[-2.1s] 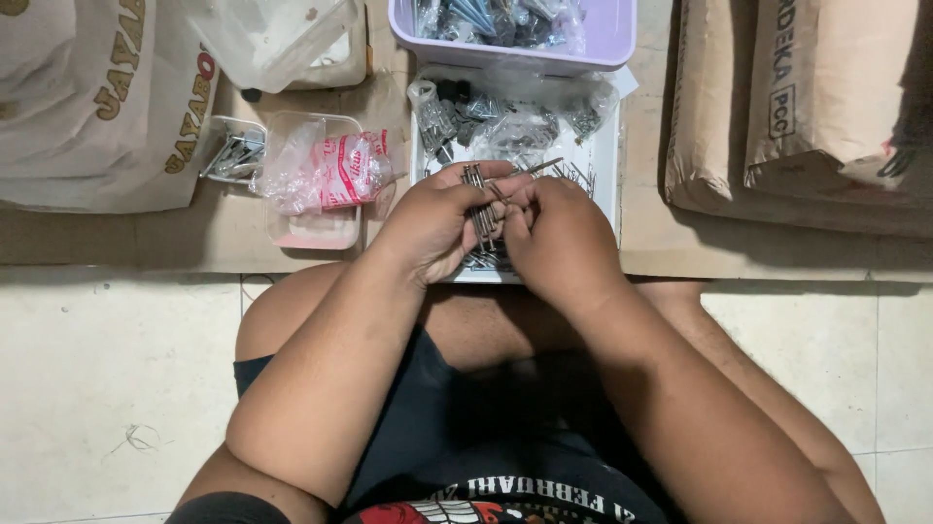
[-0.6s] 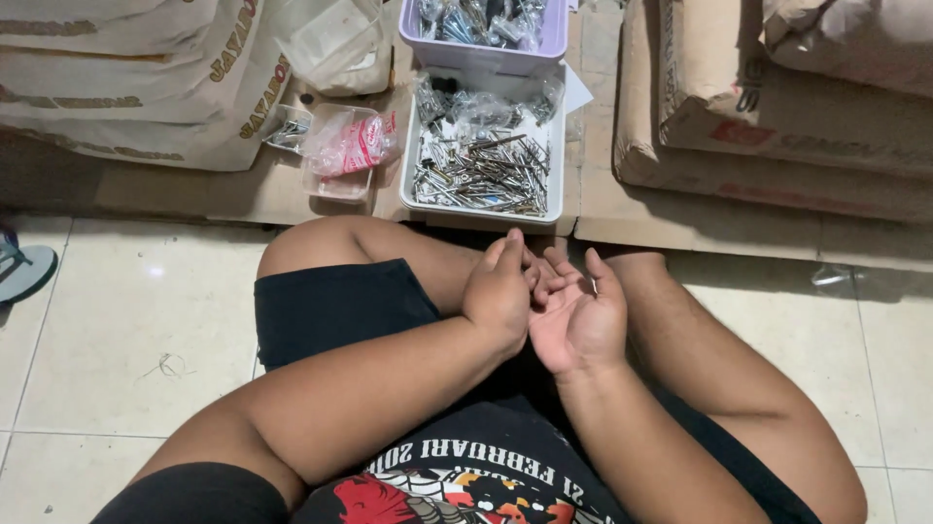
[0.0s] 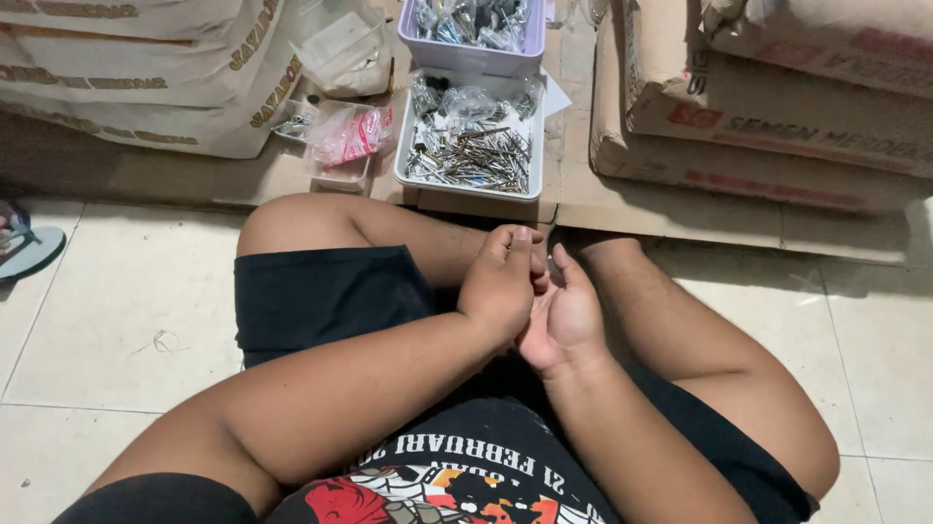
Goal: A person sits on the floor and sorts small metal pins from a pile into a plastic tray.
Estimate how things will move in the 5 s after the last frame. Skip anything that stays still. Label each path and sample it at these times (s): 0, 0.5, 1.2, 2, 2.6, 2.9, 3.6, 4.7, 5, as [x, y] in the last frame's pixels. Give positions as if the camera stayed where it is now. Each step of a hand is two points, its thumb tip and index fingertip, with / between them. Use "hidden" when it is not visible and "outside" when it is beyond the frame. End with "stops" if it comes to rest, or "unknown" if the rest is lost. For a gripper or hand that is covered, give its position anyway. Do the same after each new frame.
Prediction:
bunch of metal nails: hidden hidden hidden [486, 281] [469, 172] [486, 167] [494, 193] [490, 168] [489, 162]
small clear plastic bag: [471, 105] [471, 105] [471, 105] [471, 105] [471, 105] [471, 105] [454, 107] [466, 123] [468, 125]
left hand: [522, 231]/[543, 242] [533, 219]/[551, 259] [589, 260]/[598, 293] [496, 235]/[508, 246] [450, 135]/[476, 141] [481, 147]/[490, 141] [454, 145]/[442, 123] [458, 164]/[463, 160] [457, 163]/[467, 154]
right hand: [567, 243]/[532, 252] [581, 255]/[540, 255] [602, 285]/[557, 300] [515, 242]/[497, 257] [490, 143]/[482, 156] [480, 179]/[477, 181] [499, 182]/[481, 184] [484, 163]/[471, 148] [492, 162]/[488, 150]

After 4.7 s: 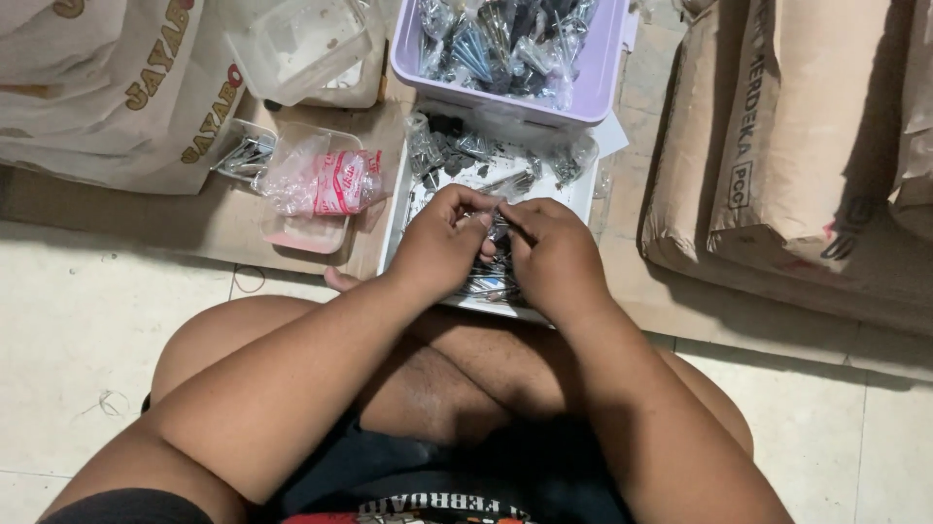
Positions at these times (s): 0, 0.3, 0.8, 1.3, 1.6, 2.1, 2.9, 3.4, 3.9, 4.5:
bunch of metal nails: [523, 232] [523, 223] [524, 224] [533, 229] [530, 229] [511, 212] [496, 222] [488, 229] stops
left hand: [479, 220]/[487, 209] [479, 226]/[492, 210] [485, 237]/[508, 204] [484, 241]/[509, 206] [473, 235]/[493, 196] [479, 224]/[489, 185] [470, 202]/[467, 186] [469, 201]/[466, 185] [455, 207]/[477, 188] [440, 207]/[471, 181]
right hand: [516, 232]/[500, 206] [527, 226]/[523, 202] [524, 229]/[523, 210] [529, 231]/[519, 216] [526, 234]/[516, 215] [532, 212]/[523, 184] [505, 221]/[520, 196] [514, 216]/[516, 207] [532, 225]/[538, 216] [537, 235]/[545, 229]

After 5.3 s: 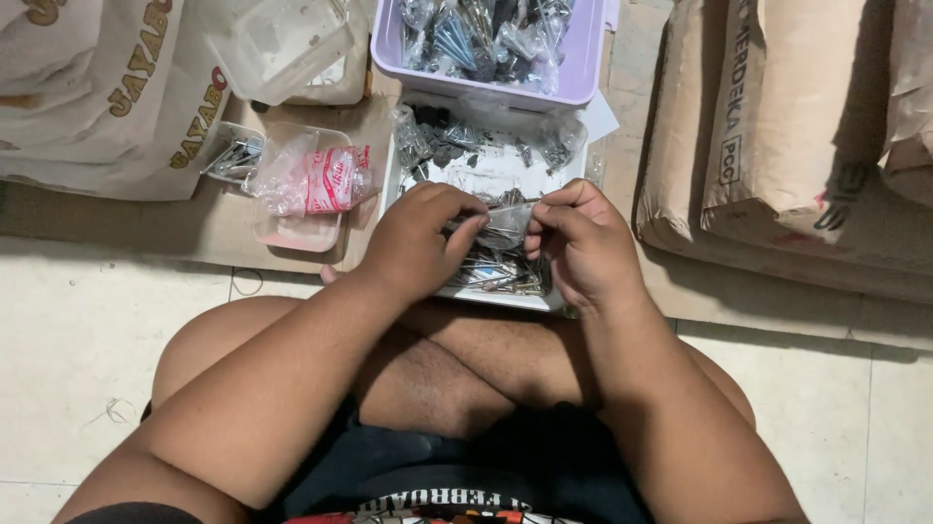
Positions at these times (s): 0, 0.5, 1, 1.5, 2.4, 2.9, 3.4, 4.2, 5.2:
bunch of metal nails: [493, 233] hidden hidden hidden hidden [501, 182] stops
small clear plastic bag: [504, 224] [498, 213] [488, 210] [495, 212] [485, 203] [470, 147] [459, 168] [440, 158] [443, 158]
left hand: [476, 221]/[480, 211] [472, 204]/[479, 186] [460, 195]/[458, 193] [480, 204]/[481, 180] [435, 165]/[457, 188] [429, 143]/[440, 143] [428, 161]/[427, 146] [417, 169]/[397, 141] [452, 182]/[451, 166]
right hand: [542, 208]/[554, 201] [507, 223]/[512, 213] [510, 218]/[524, 225] [501, 223]/[516, 233] [508, 233]/[517, 200] [608, 196]/[621, 176] [568, 240]/[572, 229] [565, 235]/[573, 235] [550, 241]/[555, 223]

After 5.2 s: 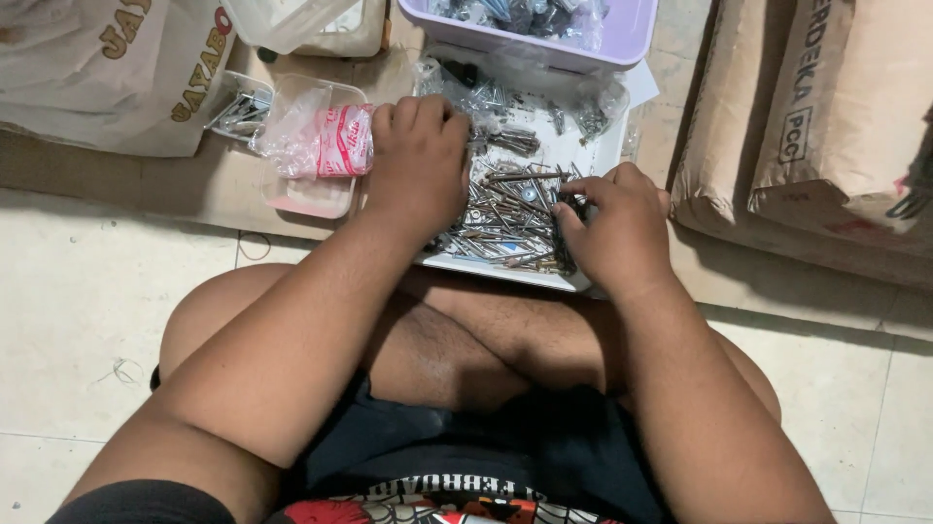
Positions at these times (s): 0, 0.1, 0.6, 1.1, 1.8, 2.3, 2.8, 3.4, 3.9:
small clear plastic bag: [464, 106] [464, 106] [464, 106] [464, 106] [464, 106] [464, 106] [458, 110] [488, 170] [500, 182]
left hand: [460, 149]/[459, 131] [473, 155]/[465, 134] [484, 191]/[477, 177] [495, 202]/[495, 198] [505, 212]/[509, 201] [483, 178]/[491, 159] [456, 152]/[455, 141] [472, 162]/[480, 154] [484, 175]/[495, 161]
right hand: [562, 213]/[567, 194] [555, 215]/[561, 195] [545, 231]/[548, 220] [544, 233]/[548, 193] [572, 217]/[563, 205] [550, 214]/[557, 212] [547, 201]/[544, 200] [521, 203]/[516, 202] [528, 199]/[519, 197]

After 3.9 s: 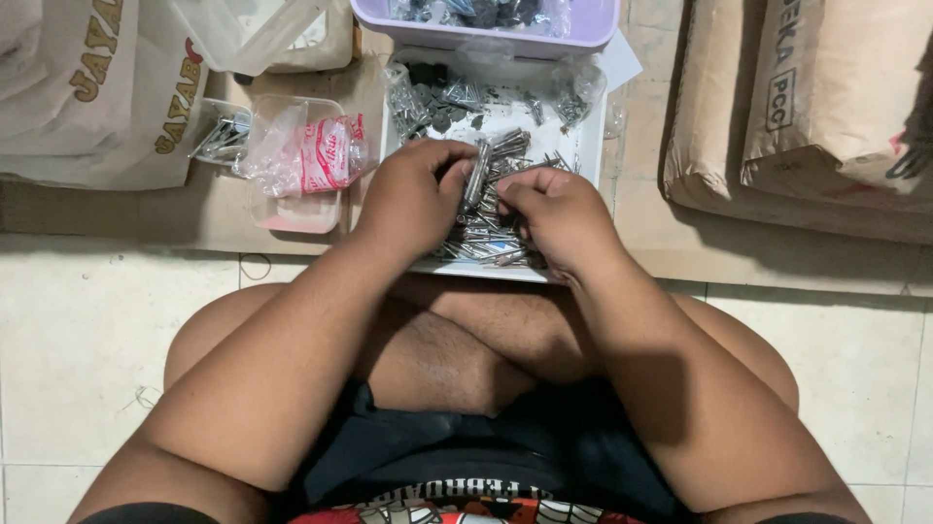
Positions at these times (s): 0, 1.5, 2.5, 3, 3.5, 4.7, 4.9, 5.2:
small clear plastic bag: [475, 175] [425, 92] stops
single metal nail: hidden hidden hidden hidden [511, 195] [501, 174] [492, 168] [468, 159]
left hand: [463, 169]/[473, 155] [426, 186]/[423, 183] [449, 204]/[440, 194] [430, 158]/[435, 150] [424, 150]/[434, 142] [453, 154]/[462, 148] stops
right hand: [510, 190]/[501, 189] [530, 225]/[530, 190] [512, 223]/[508, 185] [521, 200]/[518, 191] [526, 203]/[520, 192] [530, 183]/[517, 179] [528, 183]/[521, 176] [533, 194]/[527, 186]

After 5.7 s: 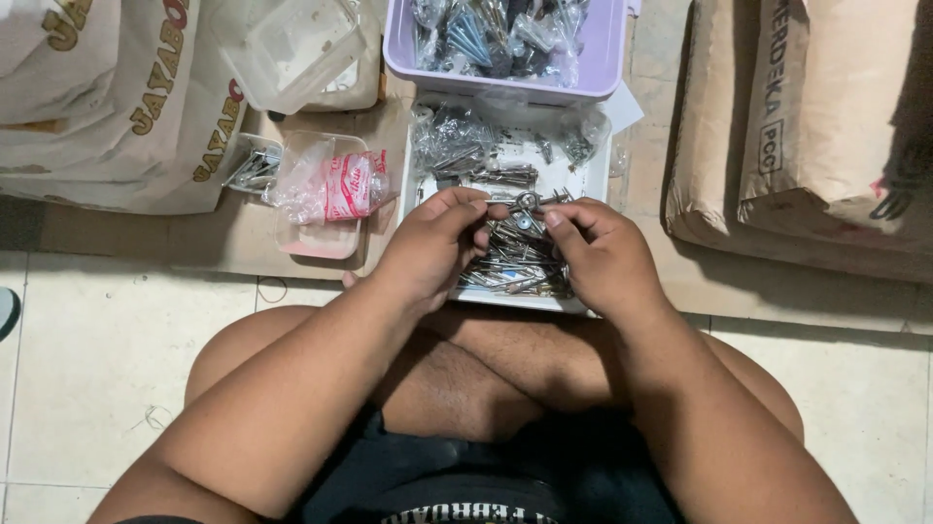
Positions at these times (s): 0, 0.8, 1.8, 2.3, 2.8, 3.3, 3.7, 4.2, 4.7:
single metal nail: [496, 204] [522, 228] [489, 197] [483, 197] [506, 212] [503, 210] [503, 206] [495, 206] hidden
left hand: [478, 205]/[485, 197] [515, 242]/[512, 233] [473, 190]/[482, 189] [478, 201]/[473, 177] [494, 220]/[491, 191] [492, 214]/[489, 187] [487, 206]/[489, 189] [486, 209]/[488, 194] [484, 218]/[486, 207]
right hand: [553, 216]/[539, 215] [532, 221]/[517, 218] [533, 224]/[531, 209] [544, 213]/[539, 205] [527, 221]/[518, 215] [516, 225]/[515, 213] [514, 224]/[515, 212] [521, 220]/[521, 211] [527, 231]/[528, 222]

